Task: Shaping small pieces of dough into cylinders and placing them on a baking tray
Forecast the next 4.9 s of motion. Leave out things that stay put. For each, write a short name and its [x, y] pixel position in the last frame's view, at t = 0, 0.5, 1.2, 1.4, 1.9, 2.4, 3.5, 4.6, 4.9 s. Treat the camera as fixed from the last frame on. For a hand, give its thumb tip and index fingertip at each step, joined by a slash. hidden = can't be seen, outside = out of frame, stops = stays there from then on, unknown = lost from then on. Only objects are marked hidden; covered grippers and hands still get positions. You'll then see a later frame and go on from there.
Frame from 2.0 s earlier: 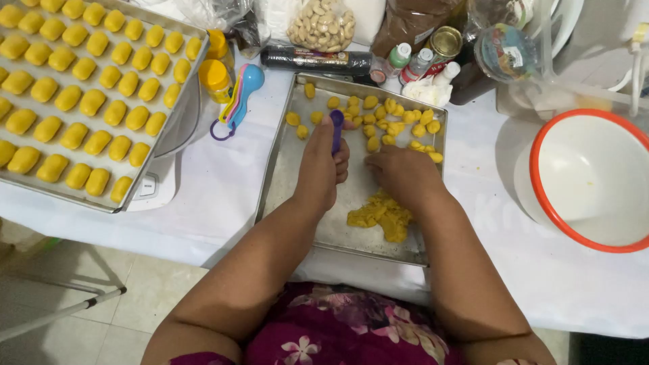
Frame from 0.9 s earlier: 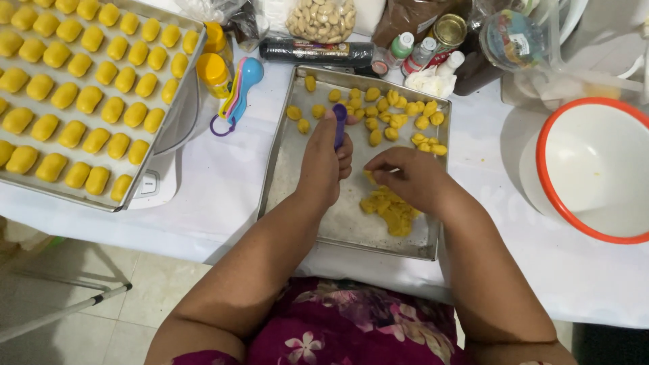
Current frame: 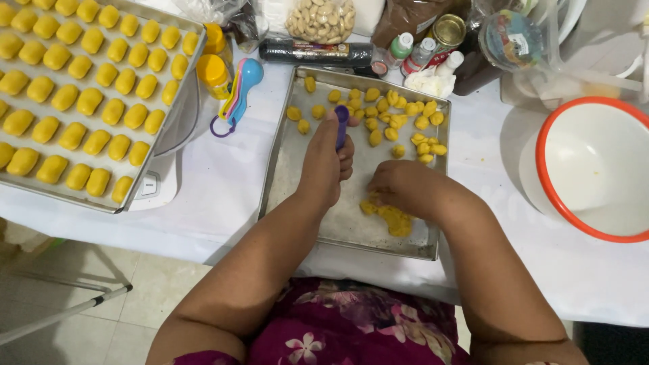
purple measuring spoon: [341, 126] [350, 131] [372, 156] [369, 163] [367, 160] [367, 162] [370, 166] [364, 147] [362, 143]
small yellow dough piece: hidden [378, 173] [382, 152] [380, 146] [380, 146] [380, 146] [386, 149] [433, 120] hidden
left hand: [329, 113]/[357, 125] [342, 115]/[363, 132] [372, 137]/[371, 144] [373, 140]/[377, 146] [369, 138]/[376, 157] [373, 135]/[384, 153] [375, 133]/[382, 163] [362, 126]/[374, 150] [359, 125]/[374, 146]
right hand: [374, 196]/[369, 190] [379, 176]/[373, 168] [384, 156]/[381, 140] [379, 151]/[380, 138] [402, 136]/[393, 128] [390, 140]/[387, 130] [375, 155]/[379, 133] [424, 129]/[435, 109] [396, 184]/[394, 171]

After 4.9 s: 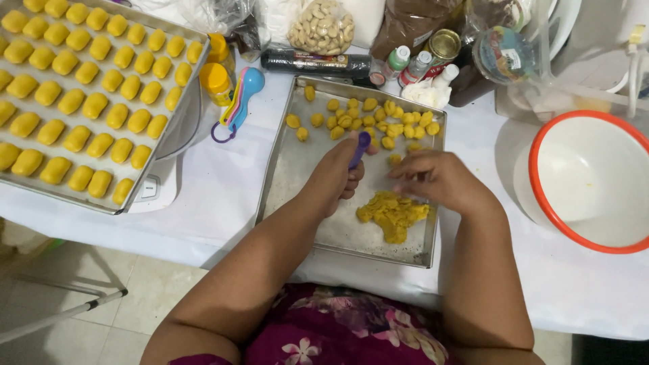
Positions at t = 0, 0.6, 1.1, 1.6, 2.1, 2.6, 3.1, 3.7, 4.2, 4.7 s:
purple measuring spoon: [360, 149] [360, 149] [361, 153] [367, 171] [365, 169] [365, 173] [368, 171] [370, 174] [369, 175] [368, 158]
small yellow dough piece: hidden [380, 191] [394, 153] [380, 155] [379, 155] [381, 156] [383, 157] [384, 158] [399, 144] [414, 132]
left hand: [356, 131]/[372, 152] [356, 131]/[375, 153] [359, 134]/[372, 155] [371, 147]/[377, 155] [369, 146]/[380, 161] [367, 146]/[375, 171] [375, 147]/[378, 168] [377, 147]/[390, 160] [371, 145]/[378, 174] [366, 132]/[373, 160]
right hand: [392, 190]/[391, 177] [383, 192]/[376, 184] [391, 160]/[392, 147] [383, 163]/[384, 141] [396, 147]/[389, 138] [376, 160]/[382, 135] [385, 162]/[387, 143] [385, 153]/[385, 147] [376, 158]/[375, 149] [416, 132]/[417, 114]

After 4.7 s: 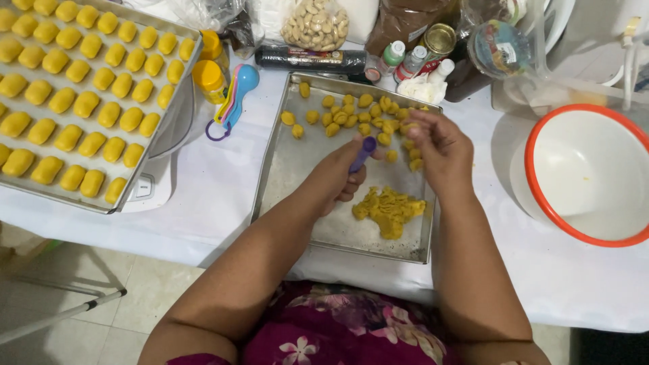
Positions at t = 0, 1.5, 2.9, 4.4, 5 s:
purple measuring spoon: [364, 154] [353, 142] [360, 165] [364, 166] [366, 168]
left hand: [361, 129]/[369, 156] [348, 126]/[367, 145] [363, 142]/[376, 157] [364, 138]/[378, 167] [369, 141]/[381, 154]
right hand: [412, 128]/[413, 110] [369, 187]/[364, 184] [379, 153]/[378, 134] [371, 157]/[376, 136] [379, 144]/[378, 140]

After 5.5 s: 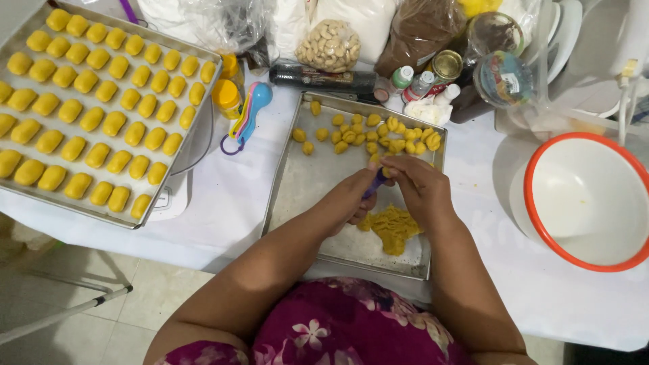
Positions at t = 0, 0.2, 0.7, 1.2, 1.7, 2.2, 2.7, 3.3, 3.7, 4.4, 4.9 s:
purple measuring spoon: [374, 184] [374, 187] [372, 174] [361, 162] [357, 158] [360, 159] [361, 160] [373, 175] [372, 187] stops
small yellow dough piece: [386, 172] [390, 171] [404, 140] hidden hidden hidden hidden hidden hidden hidden hidden
small yellow dough piece: hidden hidden hidden hidden hidden hidden hidden [400, 168] [395, 171] [386, 174] [386, 173]
left hand: [377, 156]/[379, 194] [378, 160]/[380, 189] [367, 156]/[379, 178] [355, 148]/[373, 165] [350, 144]/[369, 160] [355, 147]/[372, 163] [357, 148]/[373, 164] [371, 157]/[380, 173] [375, 164]/[385, 180] [379, 166]/[388, 181] [376, 160]/[383, 185]
right hand: [393, 164]/[384, 154] [386, 172]/[383, 157] [406, 132]/[403, 110] [402, 206]/[386, 193] [373, 219]/[364, 215] [388, 209]/[382, 203] [378, 210]/[371, 202] [394, 183]/[398, 155] [383, 175]/[379, 167] [393, 175]/[397, 150] [403, 161]/[396, 149]

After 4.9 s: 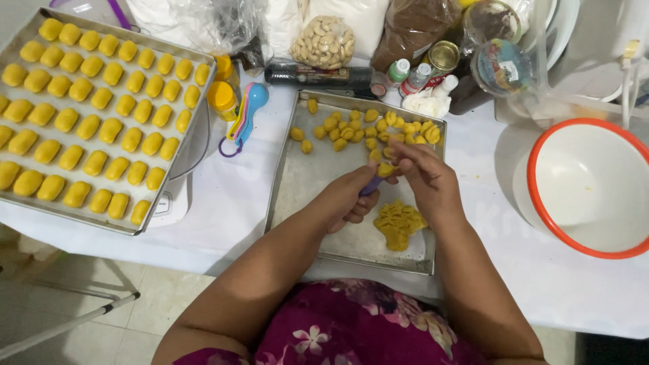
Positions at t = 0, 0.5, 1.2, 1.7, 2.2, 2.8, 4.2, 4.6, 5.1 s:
small yellow dough piece: [385, 169] [387, 176] [393, 180] hidden hidden hidden hidden hidden hidden
small yellow dough piece: hidden hidden hidden hidden hidden [407, 187] [392, 179] stops
left hand: [375, 156]/[383, 182] [378, 155]/[382, 187] [381, 155]/[382, 193] [368, 150]/[384, 180] [371, 150]/[392, 180] [383, 164]/[390, 185] [382, 164]/[389, 193] [384, 160]/[389, 188] [385, 163]/[389, 197]
right hand: [402, 156]/[395, 144] [398, 167]/[390, 155] [396, 180]/[388, 168] [444, 149]/[448, 124] [419, 214]/[410, 206] [405, 200]/[405, 173] [387, 186]/[389, 162] [406, 168]/[400, 157] [382, 188]/[393, 160]

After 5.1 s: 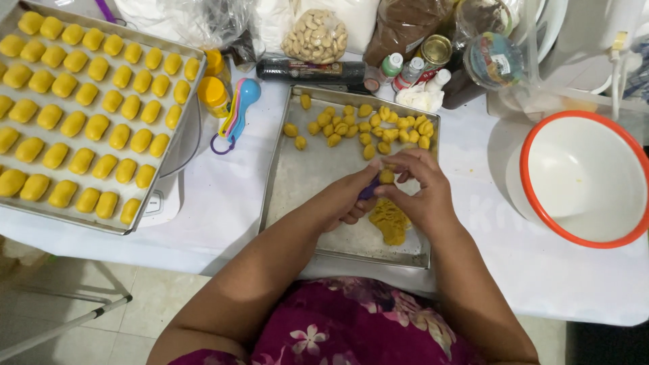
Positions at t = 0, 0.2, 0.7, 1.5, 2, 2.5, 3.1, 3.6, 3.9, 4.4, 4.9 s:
purple measuring spoon: [370, 190] [371, 189] [375, 183] [361, 163] [362, 163] [354, 153] [365, 159] [381, 185] [383, 191] hidden hidden
large lump of yellow dough: [390, 219] [390, 219] [390, 219] [388, 219] [386, 216] [375, 207] [382, 215] stops
small yellow dough piece: hidden hidden hidden hidden hidden hidden hidden [417, 181] [401, 186] [392, 181] [395, 176]
left hand: [379, 158]/[384, 192] [380, 160]/[380, 191] [380, 156]/[381, 188] [357, 144]/[376, 167] [359, 147]/[376, 167] [348, 139]/[370, 157] [361, 144]/[380, 163] [379, 168]/[387, 183] [384, 173]/[391, 186] [383, 171]/[394, 183] [391, 170]/[399, 184]
right hand: [376, 184]/[386, 156] [381, 177]/[384, 166] [394, 169]/[393, 149] [392, 233]/[383, 207] [397, 222]/[389, 204] [389, 224]/[384, 195] [393, 222]/[383, 212] [428, 180]/[424, 162] [399, 201]/[401, 169] [390, 183]/[391, 172] [399, 178]/[403, 167]

